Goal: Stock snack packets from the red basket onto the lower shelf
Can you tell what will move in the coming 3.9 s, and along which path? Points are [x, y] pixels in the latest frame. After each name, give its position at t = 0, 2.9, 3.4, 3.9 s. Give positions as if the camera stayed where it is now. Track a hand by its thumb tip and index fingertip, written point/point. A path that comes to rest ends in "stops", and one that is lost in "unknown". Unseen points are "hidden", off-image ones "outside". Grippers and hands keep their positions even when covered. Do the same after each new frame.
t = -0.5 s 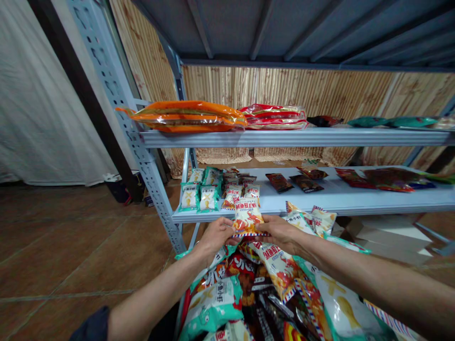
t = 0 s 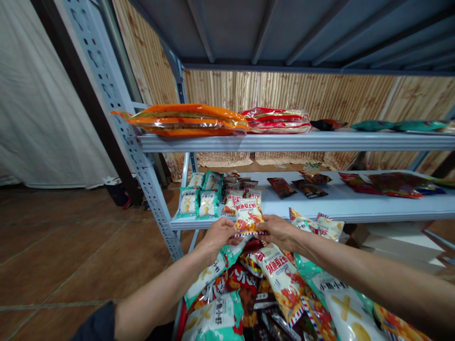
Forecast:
white and orange snack packet: [248, 216] [232, 179] [232, 178] hidden
left hand: [241, 229]/[234, 227] [233, 187]/[234, 184] [232, 188]/[234, 186] [244, 201]/[246, 199]
right hand: [255, 228]/[252, 221] [234, 179]/[236, 177] [237, 178]/[239, 177] unknown

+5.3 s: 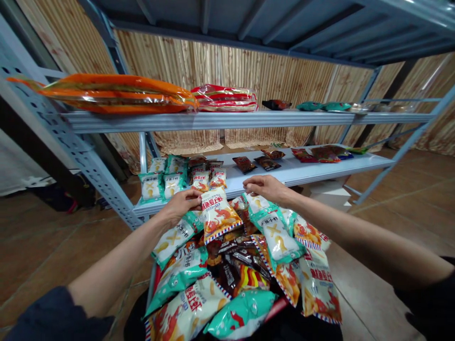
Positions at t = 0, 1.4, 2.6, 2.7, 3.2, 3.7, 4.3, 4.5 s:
white and orange snack packet: [218, 213] [230, 219] [224, 221] [224, 220] [224, 220] [222, 222] stops
left hand: [207, 202]/[204, 199] [209, 207]/[208, 204] [211, 213]/[215, 206] [213, 214]/[217, 207] [213, 216]/[216, 208] [211, 214]/[212, 208] [205, 208]/[210, 212] [204, 206]/[205, 216]
right hand: [247, 189]/[242, 187] [230, 215]/[226, 204] [229, 199]/[230, 202] [229, 199]/[229, 202] [228, 199]/[227, 202] [227, 196]/[227, 200] [222, 207]/[220, 206] [223, 205]/[220, 207]

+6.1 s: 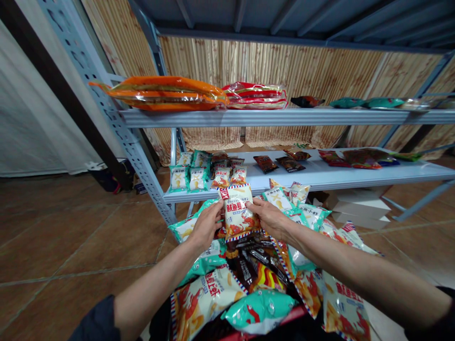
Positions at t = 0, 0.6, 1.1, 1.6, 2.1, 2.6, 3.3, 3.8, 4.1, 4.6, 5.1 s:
left hand: [225, 202]/[230, 204] [239, 215]/[238, 208] [237, 215]/[237, 206] [239, 216]/[238, 205] [237, 217]/[236, 203] [235, 217]/[237, 204] [238, 216]/[238, 203] [232, 205]/[236, 202] [234, 200]/[237, 198] [234, 195]/[235, 195] [230, 195]/[231, 195]
right hand: [244, 204]/[242, 202] [245, 202]/[243, 200] [245, 205]/[244, 203] [247, 205]/[245, 202] [248, 204]/[245, 203] [248, 207]/[245, 202] [246, 208]/[244, 203] [248, 207]/[246, 205] [246, 209]/[244, 204] [247, 216]/[249, 207] [247, 217]/[248, 206]

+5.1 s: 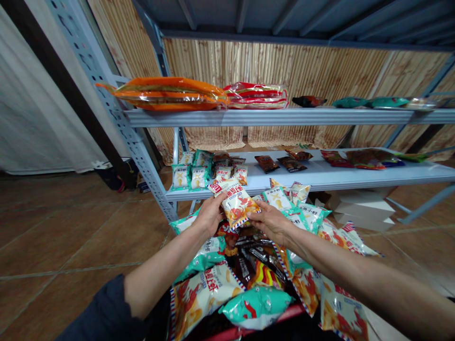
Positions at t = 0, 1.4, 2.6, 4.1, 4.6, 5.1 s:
left hand: [229, 193]/[230, 193] [230, 195]/[233, 195] [229, 196]/[232, 195] [229, 197]/[227, 200] [221, 194]/[230, 196] [232, 206]/[229, 194]
right hand: [246, 215]/[247, 204] [241, 219]/[243, 220] [245, 216]/[249, 219] [250, 204]/[254, 204] [240, 220]/[234, 221] [238, 224]/[235, 221]

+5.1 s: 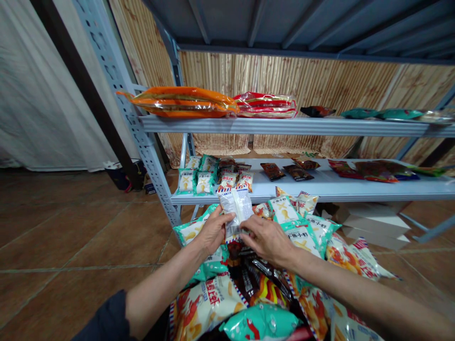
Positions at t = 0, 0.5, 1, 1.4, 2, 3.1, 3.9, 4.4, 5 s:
white and orange snack packet: [237, 210] [247, 222] [247, 224] [245, 224] [245, 225] [247, 222] [242, 210] stops
left hand: [238, 214]/[236, 201] [246, 226]/[247, 208] [246, 230]/[248, 210] [242, 229]/[245, 210] [240, 229]/[243, 208] [240, 213]/[243, 208] [228, 202]/[235, 203] [224, 201]/[227, 201] [224, 201]/[228, 202]
right hand: [244, 233]/[241, 229] [257, 195]/[255, 193] [254, 198]/[258, 204] [256, 198]/[257, 202] [260, 197]/[262, 201] [258, 200]/[259, 206] [254, 227]/[251, 215] [251, 218]/[251, 218] [247, 229]/[246, 223]

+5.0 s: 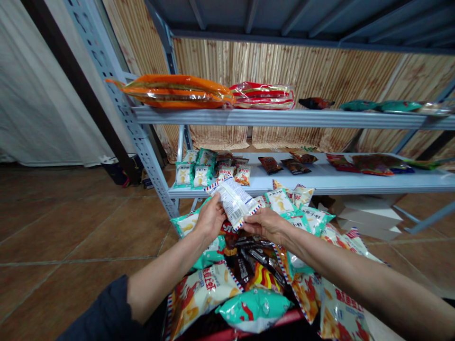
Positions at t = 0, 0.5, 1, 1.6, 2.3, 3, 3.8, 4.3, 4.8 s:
white and orange snack packet: [235, 201] [232, 200] [234, 201] [235, 201] [232, 200] [231, 199] [236, 191] [236, 195] [238, 198]
right hand: [242, 220]/[242, 214] [246, 212]/[247, 211] [246, 214]/[248, 211] [247, 215]/[250, 210] [248, 222]/[242, 218] [246, 221]/[241, 218] [251, 204]/[252, 200] [250, 206]/[252, 203] [250, 208]/[255, 207]

